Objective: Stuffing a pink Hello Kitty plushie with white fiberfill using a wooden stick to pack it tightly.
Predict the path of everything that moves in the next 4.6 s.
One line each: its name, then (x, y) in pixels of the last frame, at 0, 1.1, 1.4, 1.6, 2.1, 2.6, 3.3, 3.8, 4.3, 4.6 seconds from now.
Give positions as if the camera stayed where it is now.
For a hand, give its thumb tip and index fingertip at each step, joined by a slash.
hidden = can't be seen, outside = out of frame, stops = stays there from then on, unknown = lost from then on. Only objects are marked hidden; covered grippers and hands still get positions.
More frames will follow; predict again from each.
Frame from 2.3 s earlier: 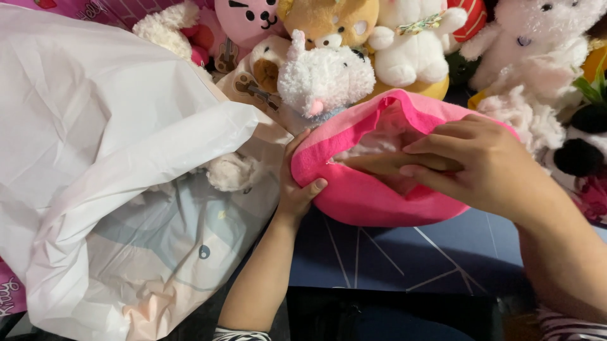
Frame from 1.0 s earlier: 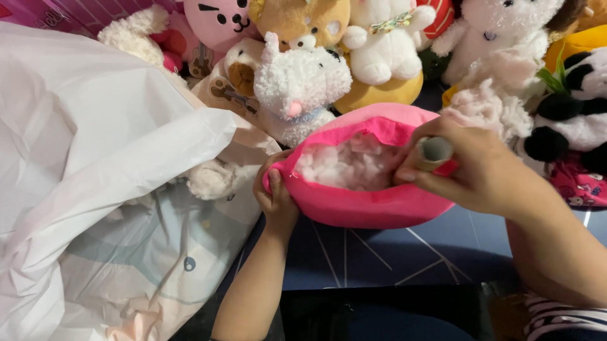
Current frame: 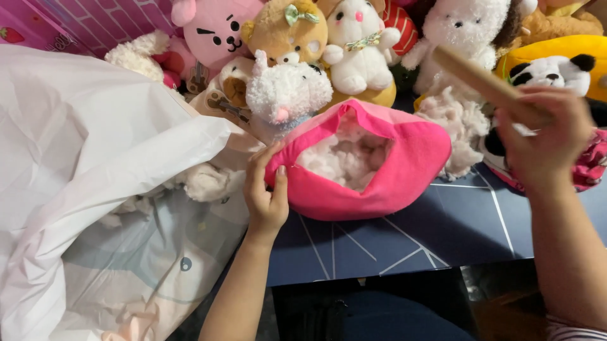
pink Hello Kitty plushie: (358, 161) (359, 169) (360, 173) (364, 176) (365, 189) (378, 161) (364, 167) (354, 153) (354, 150) (361, 142)
wooden stick: (491, 87) (423, 103) stops
left hand: (279, 166)/(278, 146) (302, 174)/(276, 188) (303, 168)/(301, 161) (306, 170)/(303, 174) (307, 203)/(264, 163) (330, 227)/(314, 218) (329, 188)/(282, 140) (368, 184)/(372, 153) (358, 204)/(369, 162) (356, 175)/(370, 160)
right hand: (499, 109)/(524, 102) (416, 143)/(446, 152) (416, 155)/(439, 153) (416, 154)/(419, 144) (439, 176)/(448, 166) (433, 191)/(481, 143) (394, 170)/(431, 99) (381, 153)/(418, 93) (381, 156)/(417, 93) (368, 186)/(383, 137)

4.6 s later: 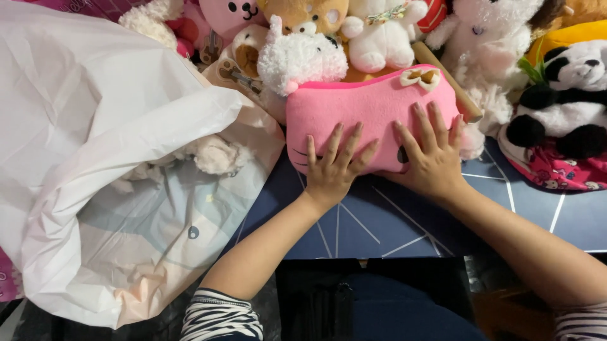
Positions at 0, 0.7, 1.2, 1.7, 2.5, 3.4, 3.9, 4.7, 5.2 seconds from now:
pink Hello Kitty plushie: (373, 123) (371, 130) (374, 124) (373, 128) (368, 135) (372, 130) (370, 124) (372, 124) (381, 120)
left hand: (365, 157)/(380, 141) (310, 191)/(303, 154) (367, 162)/(372, 152) (328, 189)/(335, 175) (347, 148)/(284, 107) (322, 123)/(296, 108) (326, 127)/(294, 107) (346, 172)/(329, 126) (349, 173)/(305, 122)
right hand: (377, 169)/(396, 119) (435, 184)/(458, 135) (389, 174)/(408, 140) (435, 174)/(431, 145) (401, 119)/(432, 88) (419, 98)/(431, 76) (360, 150)/(355, 124) (401, 152)/(430, 97) (420, 168)/(460, 92)

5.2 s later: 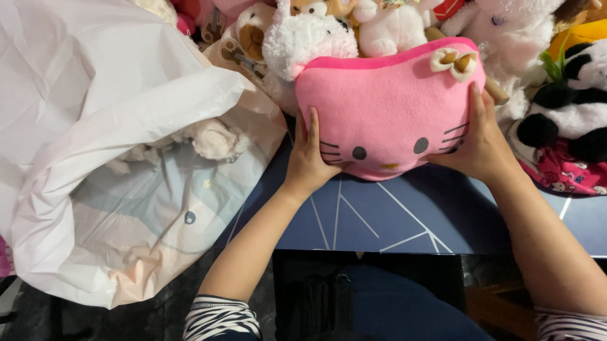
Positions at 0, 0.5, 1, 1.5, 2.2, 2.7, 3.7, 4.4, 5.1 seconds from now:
pink Hello Kitty plushie: (390, 111) (389, 107) (389, 103) (390, 108) (403, 107) (403, 110) stops
left hand: (353, 165)/(310, 109) (342, 161)/(311, 121) (377, 195)/(376, 166) (337, 191)/(333, 165) (354, 156)/(316, 109) (356, 138)/(337, 101) (363, 73)/(365, 52) (358, 72)/(356, 60) (300, 118)/(305, 98)
right hand: (426, 163)/(477, 85) (431, 155)/(484, 83) (436, 153)/(485, 78) (440, 162)/(486, 91) (476, 128)/(497, 113) (507, 110)/(499, 101) (415, 117)/(412, 88) (412, 120)/(413, 89) (545, 71)/(542, 41)

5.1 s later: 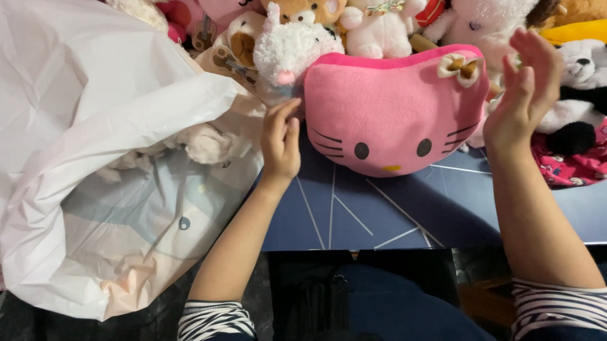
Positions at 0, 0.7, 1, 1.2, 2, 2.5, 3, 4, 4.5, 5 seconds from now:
left hand: (294, 120)/(298, 101) (318, 135)/(315, 109) (366, 200)/(386, 202) (362, 172)/(376, 160) (375, 125)/(372, 86) (340, 121)/(325, 84) (328, 108)/(319, 81) (317, 109)/(306, 90) (308, 107)/(310, 97) (307, 116)/(302, 103)
right hand: (522, 69)/(517, 42) (499, 88)/(511, 72) (414, 185)/(400, 188) (425, 165)/(400, 164) (452, 97)/(473, 58) (468, 87)/(483, 56) (476, 100)/(484, 70) (483, 93)/(476, 73) (456, 103)/(472, 82) (495, 96)/(467, 96)

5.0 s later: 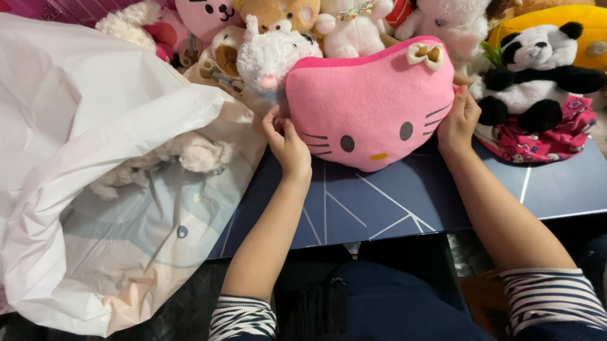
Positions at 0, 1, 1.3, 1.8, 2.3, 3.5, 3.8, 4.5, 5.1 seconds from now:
pink Hello Kitty plushie: (370, 106) (371, 102) (372, 101) (372, 98) (371, 101) (381, 97) (380, 99) (386, 97) (386, 97)
left hand: (290, 118)/(284, 106) (350, 146)/(339, 114) (349, 142)/(341, 114) (332, 140)/(336, 123) (299, 157)/(302, 125) (345, 124)/(318, 87) (343, 129)/(304, 91) (314, 167)/(300, 136) (352, 207)/(334, 175)
right hand: (463, 84)/(438, 87) (404, 129)/(445, 83) (377, 147)/(424, 92) (402, 132)/(422, 97) (443, 142)/(448, 101) (416, 122)/(447, 77) (418, 122)/(455, 76) (442, 122)/(470, 81) (382, 209)/(385, 178)

